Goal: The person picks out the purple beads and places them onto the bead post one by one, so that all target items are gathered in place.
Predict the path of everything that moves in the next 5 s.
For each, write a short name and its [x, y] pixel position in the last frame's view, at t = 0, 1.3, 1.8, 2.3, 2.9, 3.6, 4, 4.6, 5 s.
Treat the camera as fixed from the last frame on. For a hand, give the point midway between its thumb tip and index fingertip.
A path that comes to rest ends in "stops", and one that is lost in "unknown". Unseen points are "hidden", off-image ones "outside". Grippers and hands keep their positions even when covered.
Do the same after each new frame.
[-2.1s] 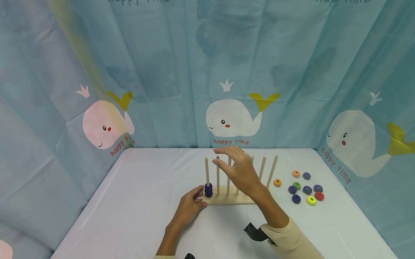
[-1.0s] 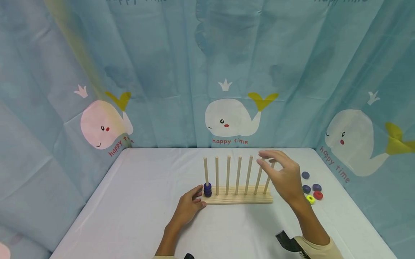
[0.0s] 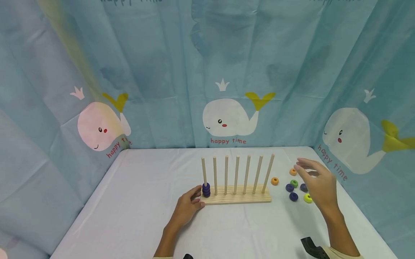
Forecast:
purple bead: [314, 186] [314, 186] [314, 186] [315, 185] [315, 184] [313, 176] [306, 173] [297, 166] [291, 159]
right hand: [296, 165] [315, 177] [318, 182] [317, 185] [317, 183] [313, 176] [304, 173] [295, 168] [289, 161]

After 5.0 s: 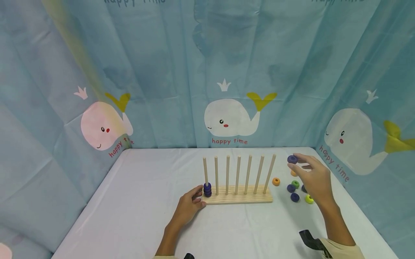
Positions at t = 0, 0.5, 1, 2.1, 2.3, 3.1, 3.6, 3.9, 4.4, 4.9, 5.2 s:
purple bead: [292, 159] [283, 150] [266, 147] [223, 154] [218, 155] [209, 158] [205, 156] [205, 157] [207, 184] stops
right hand: [290, 161] [281, 152] [264, 150] [220, 156] [215, 158] [204, 160] [200, 159] [200, 159] [205, 159] [224, 154] [240, 154]

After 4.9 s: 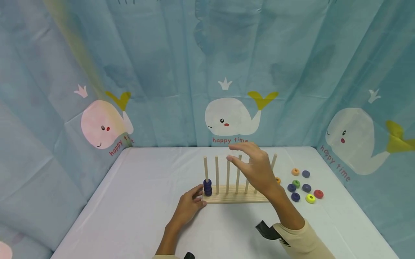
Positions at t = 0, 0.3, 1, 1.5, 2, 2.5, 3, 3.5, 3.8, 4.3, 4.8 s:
purple bead: [307, 188] [307, 188] [307, 188] [307, 188] [307, 188] [307, 188] [307, 188] [307, 188] [307, 188] [307, 187] [308, 180]
right hand: [225, 154] [241, 153] [274, 157] [290, 164] [301, 170] [304, 177] [306, 182] [307, 186] [308, 187] [307, 187] [308, 180]

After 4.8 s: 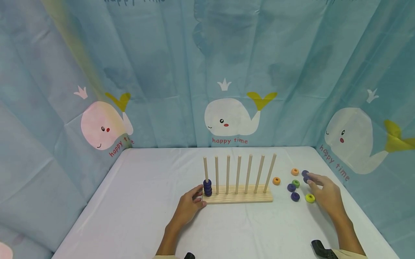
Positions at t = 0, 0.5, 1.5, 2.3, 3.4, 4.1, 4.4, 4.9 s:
purple bead: [307, 179] [306, 178] [299, 179] [295, 170] [281, 153] [257, 152] [246, 152] [230, 154]
right hand: [308, 180] [306, 178] [296, 180] [293, 171] [279, 155] [256, 154] [245, 155] [227, 157]

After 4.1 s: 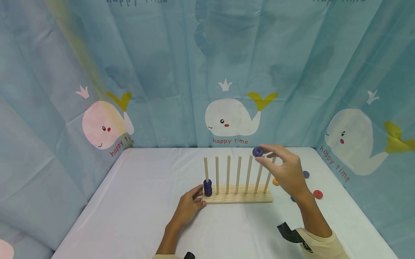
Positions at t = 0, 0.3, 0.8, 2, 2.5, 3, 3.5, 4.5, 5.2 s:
purple bead: [257, 152] [247, 152] [230, 154] [208, 158] [206, 156] [207, 179] stops
right hand: [256, 154] [245, 155] [228, 157] [204, 160] [203, 157] [205, 158] [214, 156] [267, 153] [296, 157]

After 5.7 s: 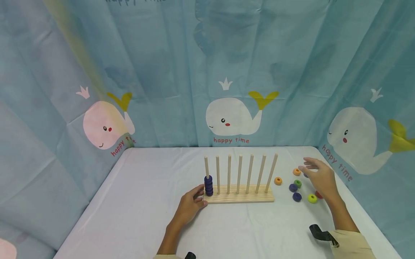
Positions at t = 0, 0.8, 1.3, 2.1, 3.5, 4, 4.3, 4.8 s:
purple bead: [306, 174] [306, 174] [307, 174] [307, 177] [297, 156] [291, 149] [287, 149] [272, 148]
right hand: [301, 164] [305, 172] [306, 175] [307, 178] [297, 157] [290, 152] [285, 151] [273, 151]

